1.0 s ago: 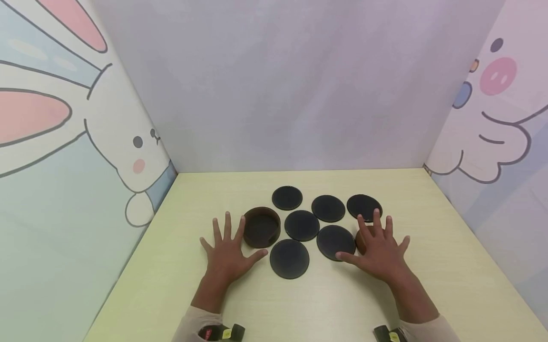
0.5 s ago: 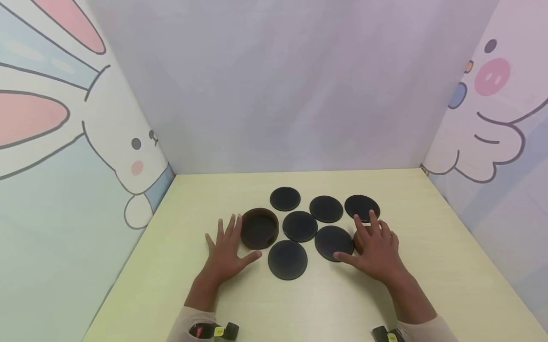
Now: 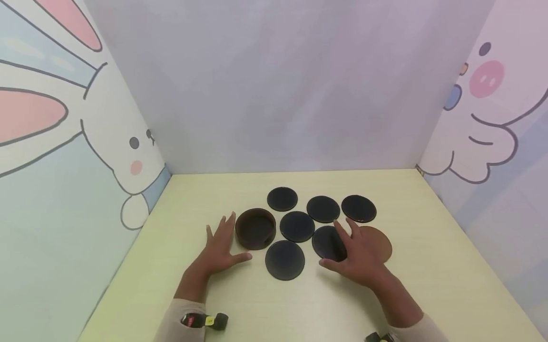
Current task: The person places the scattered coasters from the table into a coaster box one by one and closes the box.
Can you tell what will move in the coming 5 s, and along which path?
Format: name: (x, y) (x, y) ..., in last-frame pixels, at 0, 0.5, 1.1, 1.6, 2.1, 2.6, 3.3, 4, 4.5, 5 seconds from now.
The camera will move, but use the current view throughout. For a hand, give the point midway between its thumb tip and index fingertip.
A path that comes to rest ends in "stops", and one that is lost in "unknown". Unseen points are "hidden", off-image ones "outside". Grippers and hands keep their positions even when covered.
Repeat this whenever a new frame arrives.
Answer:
right hand: (329, 244) (306, 256) (285, 264) (281, 269) (282, 271) (281, 273) (278, 270) stops

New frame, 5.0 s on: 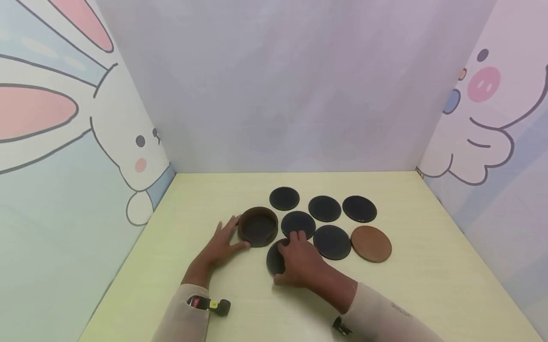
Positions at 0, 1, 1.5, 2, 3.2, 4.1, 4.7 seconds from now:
round black coaster: (284, 257) (279, 257) (275, 251) (272, 241) (258, 224) stops
right hand: (278, 266) (274, 264) (270, 258) (266, 245) (252, 228) stops

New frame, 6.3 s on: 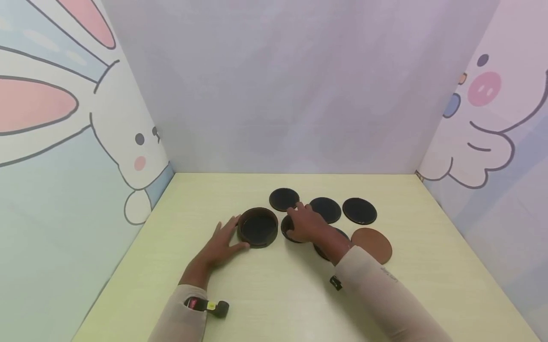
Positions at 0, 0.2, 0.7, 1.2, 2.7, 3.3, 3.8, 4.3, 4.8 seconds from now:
round black coaster: (297, 228) (297, 228) (297, 228) (298, 227) (297, 227) (296, 222) (295, 211) (286, 208) (266, 215)
right hand: (288, 224) (288, 228) (289, 235) (291, 234) (289, 232) (288, 226) (286, 213) (277, 210) (258, 219)

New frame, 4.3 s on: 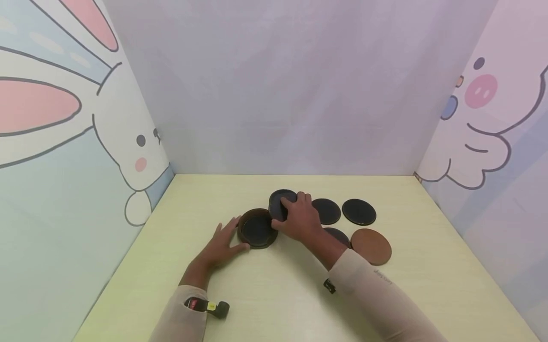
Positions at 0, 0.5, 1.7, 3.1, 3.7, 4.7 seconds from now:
round black coaster: (286, 208) (266, 215) (258, 228) stops
right hand: (277, 210) (259, 219) (250, 226) (285, 191) (278, 203) (276, 205)

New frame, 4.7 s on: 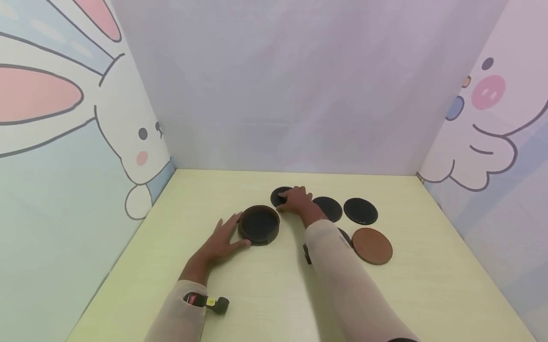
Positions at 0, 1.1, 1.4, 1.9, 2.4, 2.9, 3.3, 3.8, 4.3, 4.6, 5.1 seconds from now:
round black coaster: (285, 199) (287, 197) (287, 193) (285, 193) (277, 199) (267, 207) (262, 215) (260, 219) (259, 221) stops
right hand: (277, 202) (281, 199) (281, 196) (279, 195) (272, 201) (261, 211) (257, 220) (256, 223) (253, 221) (254, 222) (261, 217)

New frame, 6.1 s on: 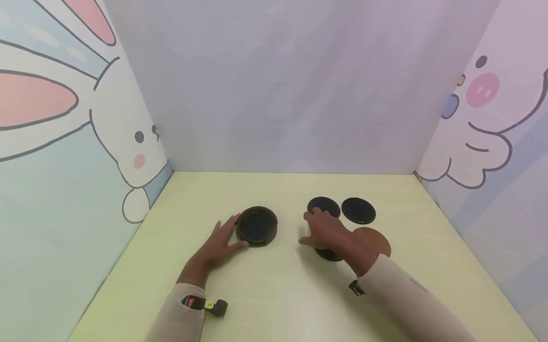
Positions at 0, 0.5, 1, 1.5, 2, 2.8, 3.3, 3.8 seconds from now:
round black coaster: (330, 245) (330, 245) (329, 244) (329, 244) (328, 244) (328, 241) (325, 239) (318, 234)
right hand: (304, 232) (317, 246) (323, 246) (323, 248) (324, 251) (323, 248) (320, 242) (315, 237)

